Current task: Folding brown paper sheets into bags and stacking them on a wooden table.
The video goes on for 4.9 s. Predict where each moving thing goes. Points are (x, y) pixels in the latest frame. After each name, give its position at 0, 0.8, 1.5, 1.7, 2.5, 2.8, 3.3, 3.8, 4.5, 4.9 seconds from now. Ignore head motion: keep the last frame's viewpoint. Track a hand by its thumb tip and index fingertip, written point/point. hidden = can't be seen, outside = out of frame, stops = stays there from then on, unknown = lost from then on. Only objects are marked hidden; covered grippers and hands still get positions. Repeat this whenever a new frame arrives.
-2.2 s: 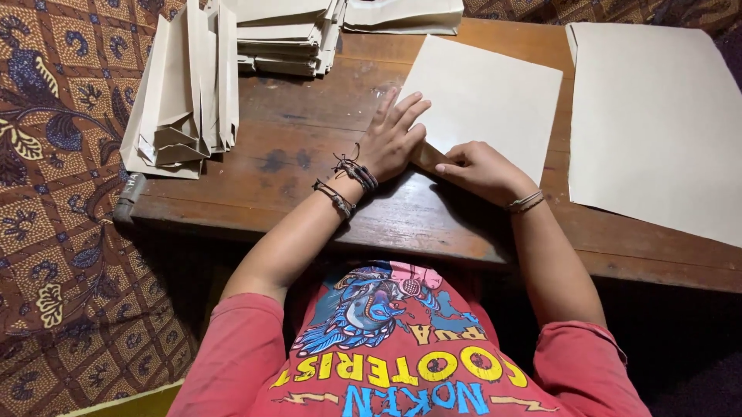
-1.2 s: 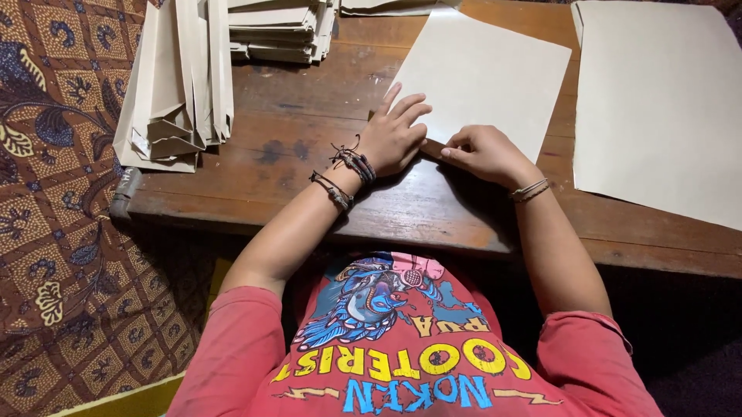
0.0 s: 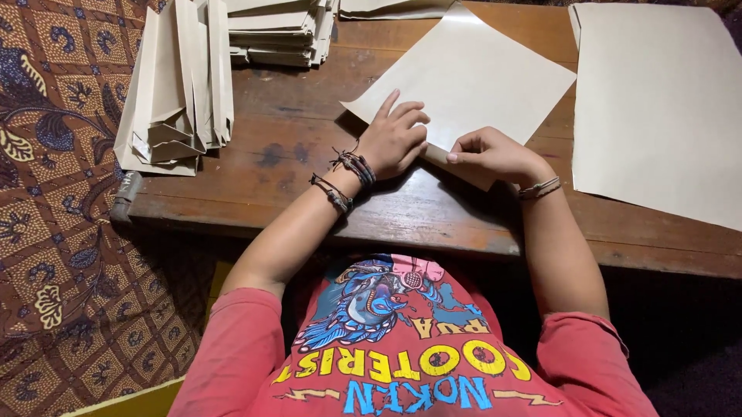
brown paper sheet with one glossy side: (464, 95) (460, 95) (456, 95) (454, 91) (445, 90) (445, 87) (446, 90) (436, 88) (451, 103) (446, 99)
left hand: (430, 142)/(418, 142) (437, 146)/(419, 140) (431, 142)/(414, 139) (431, 141)/(412, 138) (431, 135)/(415, 133) (421, 120)/(407, 124) (398, 99)/(387, 112) (351, 73)/(352, 91) (350, 82)/(345, 101) (358, 89)/(356, 90)
right hand: (450, 160)/(453, 171) (451, 159)/(456, 169) (452, 153)/(454, 165) (451, 154)/(453, 165) (447, 160)/(453, 165) (447, 157)/(453, 149) (440, 152)/(474, 147) (488, 118)/(494, 110) (541, 113)/(558, 110) (549, 99)/(558, 95)

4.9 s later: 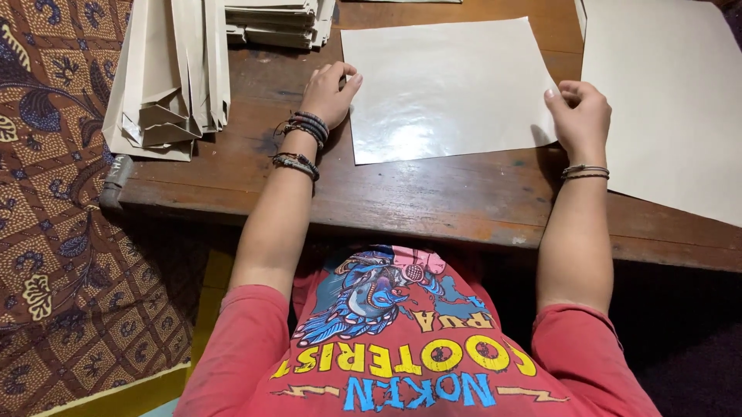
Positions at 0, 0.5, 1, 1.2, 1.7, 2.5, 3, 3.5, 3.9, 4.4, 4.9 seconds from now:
brown paper sheet with one glossy side: (446, 89) (449, 93) (440, 94) (446, 98) (441, 111) (422, 116) (421, 117) (418, 113) (411, 102) stops
left hand: (358, 76)/(355, 77) (370, 93)/(364, 79) (392, 120)/(388, 85) (396, 123)/(393, 91) (407, 126)/(393, 112) (418, 131)/(406, 91) (415, 130)/(403, 92) (411, 125)/(396, 88) (405, 120)/(387, 84) stops
right hand: (550, 92)/(559, 88) (573, 70)/(567, 61) (452, 120)/(447, 103) (508, 86)/(512, 63) (463, 111)/(482, 79) (438, 142)/(451, 97) (436, 145)/(447, 112) (437, 144)/(448, 112) (430, 145)/(437, 109) (425, 150)/(435, 128) (424, 150)/(436, 129)

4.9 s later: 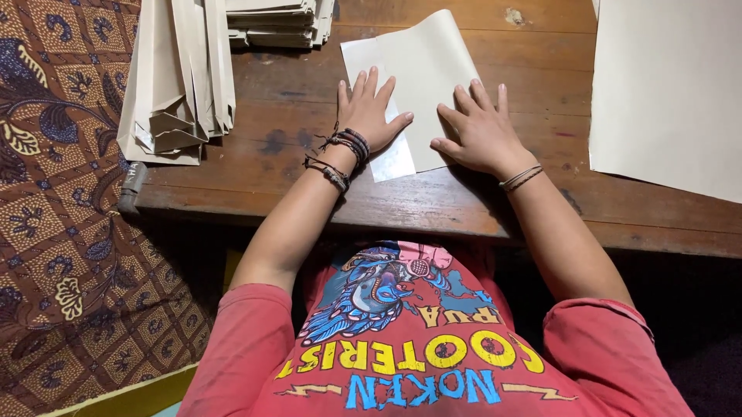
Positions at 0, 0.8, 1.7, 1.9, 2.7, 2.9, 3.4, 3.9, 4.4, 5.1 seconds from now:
brown paper sheet with one glossy side: (417, 98) (418, 98) (438, 103) stops
left hand: (412, 113)/(393, 78) (413, 113)/(394, 77) (427, 118)/(423, 78) (427, 118)/(423, 78) (427, 118)/(422, 77) (427, 118)/(422, 78) (427, 118)/(422, 77) (428, 117)/(423, 76) (428, 121)/(423, 78) (431, 130)/(424, 76)
right hand: (432, 143)/(445, 121) (433, 143)/(445, 121) (413, 65)/(428, 34) (420, 65)/(432, 42) (424, 67)/(437, 41) stops

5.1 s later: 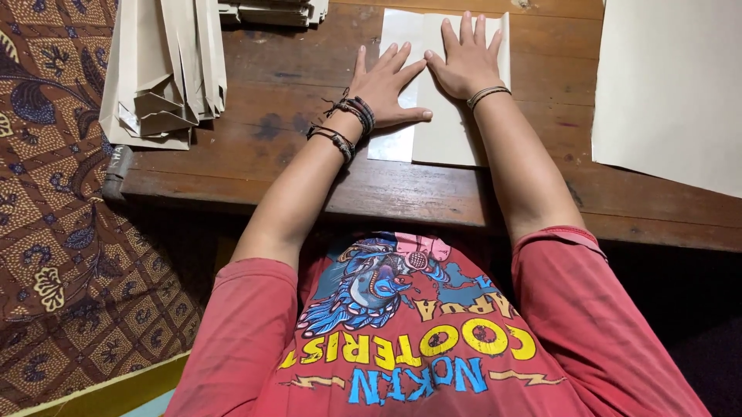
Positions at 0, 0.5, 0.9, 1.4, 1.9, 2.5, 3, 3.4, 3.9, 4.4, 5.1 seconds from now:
brown paper sheet with one glossy side: (439, 87) (440, 86) (439, 86) (429, 81) (420, 73) (422, 98) (419, 97) (410, 91) stops
left hand: (435, 116)/(428, 59) (433, 116)/(425, 62) (431, 115)/(422, 61) (419, 109)/(411, 56) (410, 103)/(401, 53) (411, 127)/(405, 71) (409, 127)/(401, 70) (402, 120)/(391, 65) stops
right hand: (426, 51)/(446, 19) (447, 42)/(477, 12) (468, 60)/(491, 29) (462, 152)/(474, 105) (481, 185)/(484, 138) (461, 93)/(476, 57) (476, 47)/(490, 22) (469, 79)/(475, 46) (459, 85)/(464, 52) (461, 171)/(462, 129) (483, 178)/(469, 144)

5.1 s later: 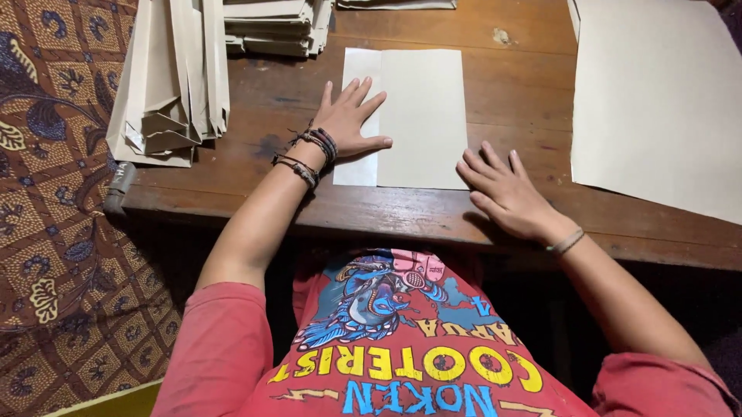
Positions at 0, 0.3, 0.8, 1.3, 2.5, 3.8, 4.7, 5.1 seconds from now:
brown paper sheet with one glossy side: (402, 117) (402, 118) (399, 119) (403, 115) (402, 115) (418, 111) stops
left hand: (396, 143)/(385, 96) (395, 144)/(384, 97) (391, 144)/(383, 95) (394, 140)/(384, 92) (388, 122)/(379, 80) (352, 75)/(350, 76) stops
right hand: (471, 196)/(457, 165) (454, 139)/(451, 112) (450, 69)/(456, 56) (452, 148)/(455, 113) (461, 86)/(469, 97) (479, 77)/(479, 69) stops

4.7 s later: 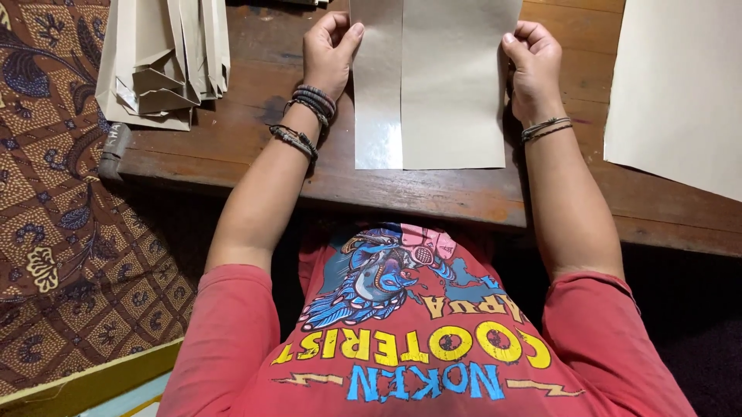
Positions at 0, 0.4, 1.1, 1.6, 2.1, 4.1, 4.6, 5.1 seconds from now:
brown paper sheet with one glossy side: (432, 72) (433, 70) (433, 71) (436, 83) (434, 98) (449, 108) stops
left hand: (361, 24)/(361, 26) (360, 25)/(362, 22) (361, 25)/(362, 25) (368, 38)/(356, 51) (351, 30)/(343, 17) (413, 20)/(402, 24) (413, 18)/(403, 24) (418, 26)/(406, 27)
right hand: (504, 37)/(507, 31) (505, 36)/(509, 29) (504, 37)/(510, 30) (508, 33)/(509, 41) (499, 44)/(503, 53) unknown

